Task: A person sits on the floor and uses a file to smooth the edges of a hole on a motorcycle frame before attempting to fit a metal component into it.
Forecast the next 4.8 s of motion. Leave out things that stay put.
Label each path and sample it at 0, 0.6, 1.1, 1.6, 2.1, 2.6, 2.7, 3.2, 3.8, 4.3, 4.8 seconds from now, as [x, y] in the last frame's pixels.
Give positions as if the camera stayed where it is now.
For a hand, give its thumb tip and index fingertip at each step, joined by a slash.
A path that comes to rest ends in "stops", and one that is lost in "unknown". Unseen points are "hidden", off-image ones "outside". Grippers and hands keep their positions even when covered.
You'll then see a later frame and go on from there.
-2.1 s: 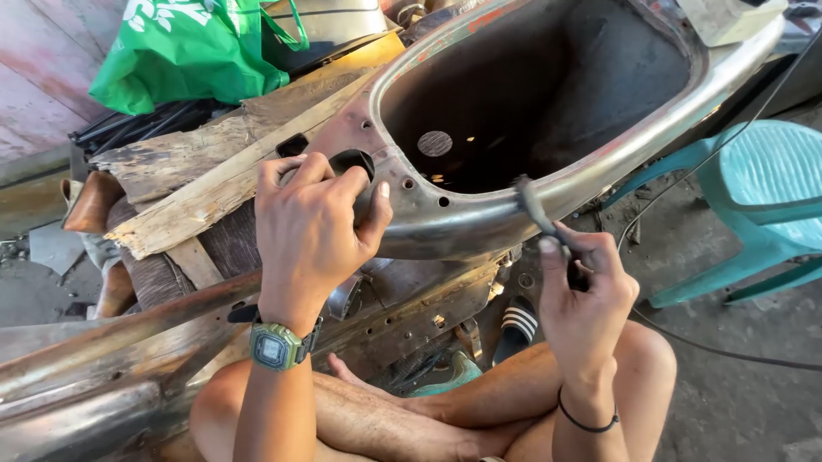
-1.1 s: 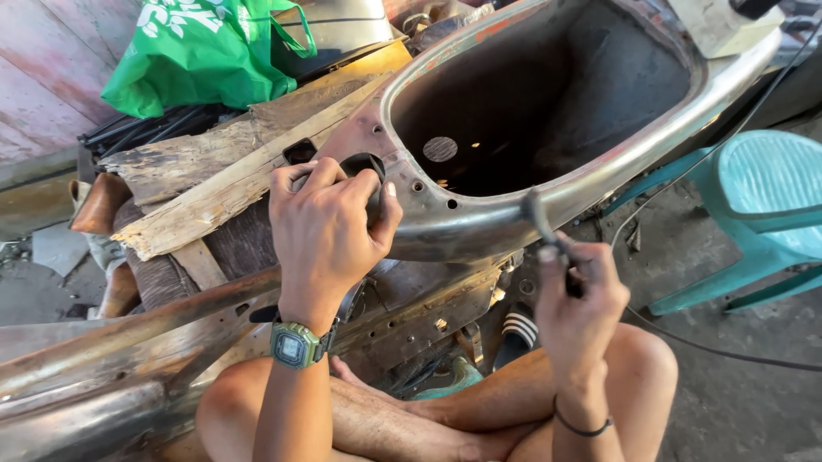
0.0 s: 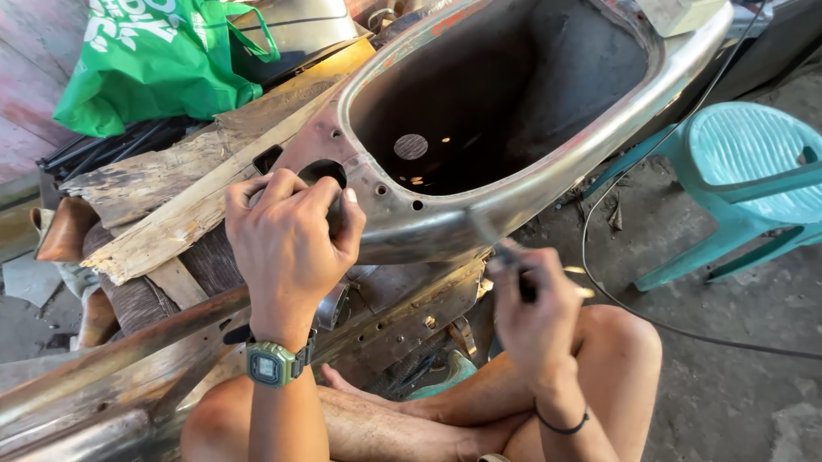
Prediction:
dark metal hand file: [502, 253] [534, 236] [517, 243] [531, 239] [531, 234] [465, 272] [501, 250] [465, 272] [467, 270] [504, 250] [479, 263]
right hand: [492, 265]/[509, 267] [529, 243]/[541, 244] [515, 252]/[531, 256] [525, 246]/[543, 249] [529, 243]/[541, 241] [463, 287]/[464, 265] [500, 270]/[495, 238] [462, 292]/[463, 256] [465, 288]/[464, 256] [503, 264]/[504, 233] [482, 281]/[479, 248]

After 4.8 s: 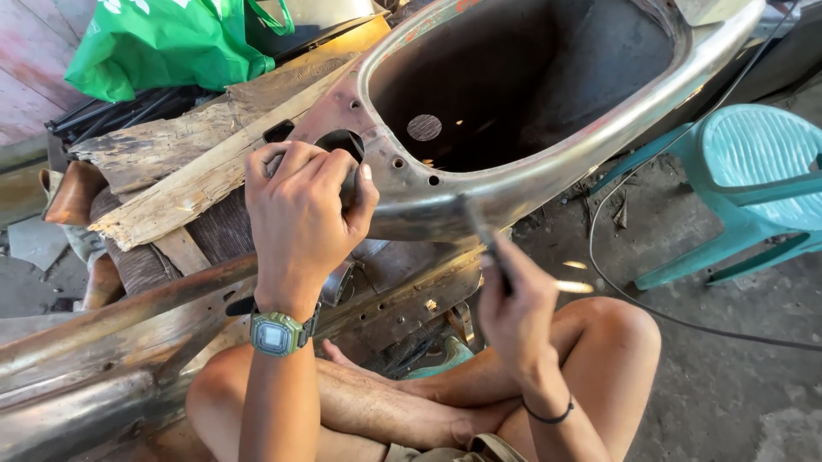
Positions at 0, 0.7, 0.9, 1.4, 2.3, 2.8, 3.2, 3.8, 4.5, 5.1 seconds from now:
dark metal hand file: [488, 243] [520, 235] [525, 230] [479, 245] [503, 232] [512, 231] [519, 230] [511, 228] [559, 211] [598, 178]
left hand: [362, 165]/[349, 186] [366, 162]/[352, 182] [360, 158]/[350, 176] [365, 156]/[352, 170] [367, 159]/[354, 171] [367, 163]/[352, 172] [367, 162]/[355, 172] [368, 164]/[354, 174] [369, 164]/[354, 174] [371, 161]/[362, 170]
right hand: [489, 260]/[489, 227] [509, 241]/[511, 211] [521, 244]/[521, 214] [472, 261]/[476, 229] [503, 253]/[502, 219] [510, 255]/[502, 221] [516, 250]/[509, 219] [508, 250]/[504, 218] [541, 237]/[542, 208] [597, 175]/[597, 166]

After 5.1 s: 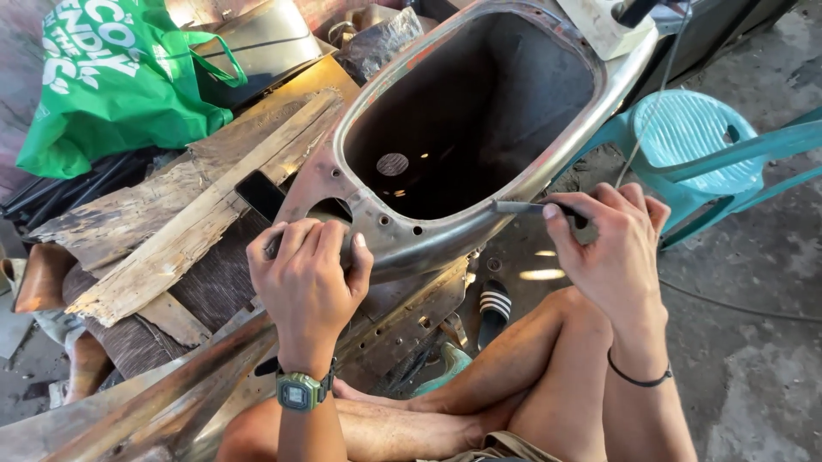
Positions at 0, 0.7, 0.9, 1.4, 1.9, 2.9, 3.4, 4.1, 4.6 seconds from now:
dark metal hand file: [546, 210] [511, 199] [432, 218] [392, 203] [387, 205] [366, 137] [368, 144] [376, 168] [375, 156]
right hand: [545, 209]/[543, 200] [508, 207]/[506, 197] [445, 222]/[434, 211] [412, 217]/[401, 199] [419, 228]/[409, 219] [374, 145]/[350, 129] [380, 147]/[362, 140] [388, 173]/[369, 163] [385, 164]/[363, 153]

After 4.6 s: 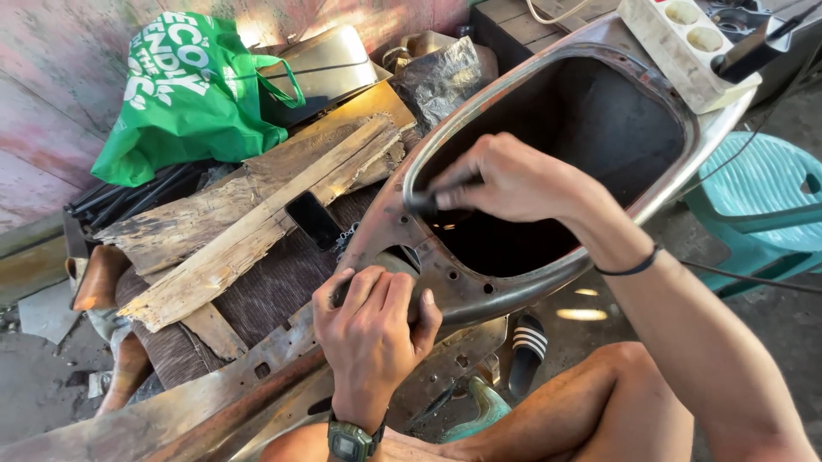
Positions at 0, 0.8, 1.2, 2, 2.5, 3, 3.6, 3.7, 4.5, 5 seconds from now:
dark metal hand file: [442, 198] [440, 194] [446, 211] [460, 229] [479, 245] [536, 272] [529, 272] [490, 263] [464, 259] [453, 250]
right hand: [452, 206]/[430, 193] [451, 201]/[428, 191] [456, 215]/[435, 206] [468, 237]/[446, 235] [485, 253]/[462, 250] [550, 287]/[518, 268] [541, 282]/[523, 269] [501, 272]/[483, 254] [490, 277]/[476, 259] [482, 271]/[473, 266]

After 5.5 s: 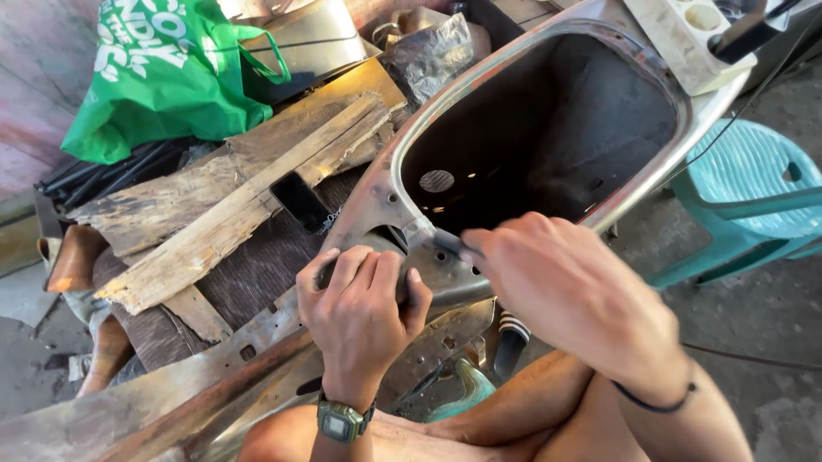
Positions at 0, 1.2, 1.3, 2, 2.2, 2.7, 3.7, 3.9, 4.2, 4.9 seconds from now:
dark metal hand file: [457, 246] [450, 234] [459, 243] [622, 226] [659, 182] [653, 177] [681, 151] [688, 148] [706, 142] [702, 155]
right hand: [490, 272]/[493, 273] [474, 251]/[471, 246] [488, 263]/[489, 263] [638, 228]/[615, 207] [662, 190]/[647, 178] [658, 188]/[637, 177] [671, 164]/[670, 154] [686, 156]/[687, 152] [694, 154]/[707, 148] [691, 174]/[687, 159]

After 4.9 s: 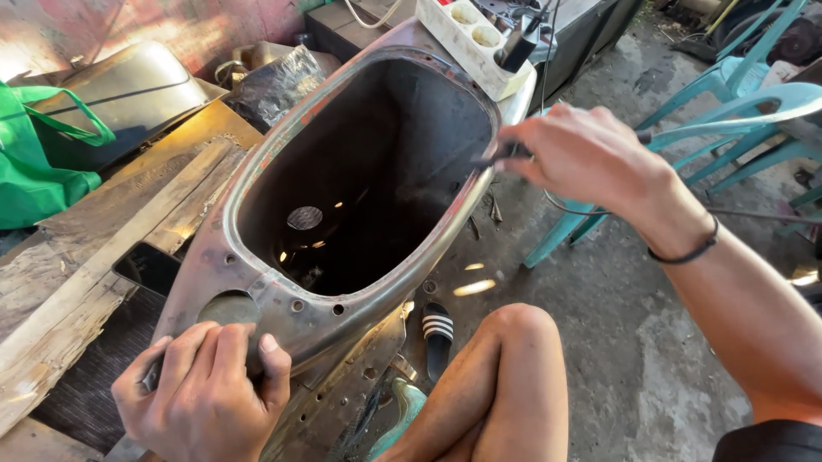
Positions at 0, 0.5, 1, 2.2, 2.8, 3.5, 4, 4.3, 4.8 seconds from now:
dark metal hand file: [514, 151] [511, 152] [516, 150] [506, 182] [498, 197] [510, 178] [502, 175] [496, 192] [499, 184]
left hand: [254, 331]/[244, 340] [253, 336]/[245, 341] [261, 344]/[247, 352] [256, 348]/[248, 354] [269, 338]/[251, 348] [276, 332]/[258, 343] [275, 323]/[257, 336] [281, 319]/[261, 331] [289, 321]/[264, 329]
right hand: [510, 170]/[505, 157] [513, 167]/[509, 159] [518, 166]/[510, 157] [499, 193]/[506, 182] [496, 215]/[497, 195] [505, 193]/[509, 172] [501, 191]/[502, 168] [486, 208]/[487, 200] [494, 197]/[493, 191]

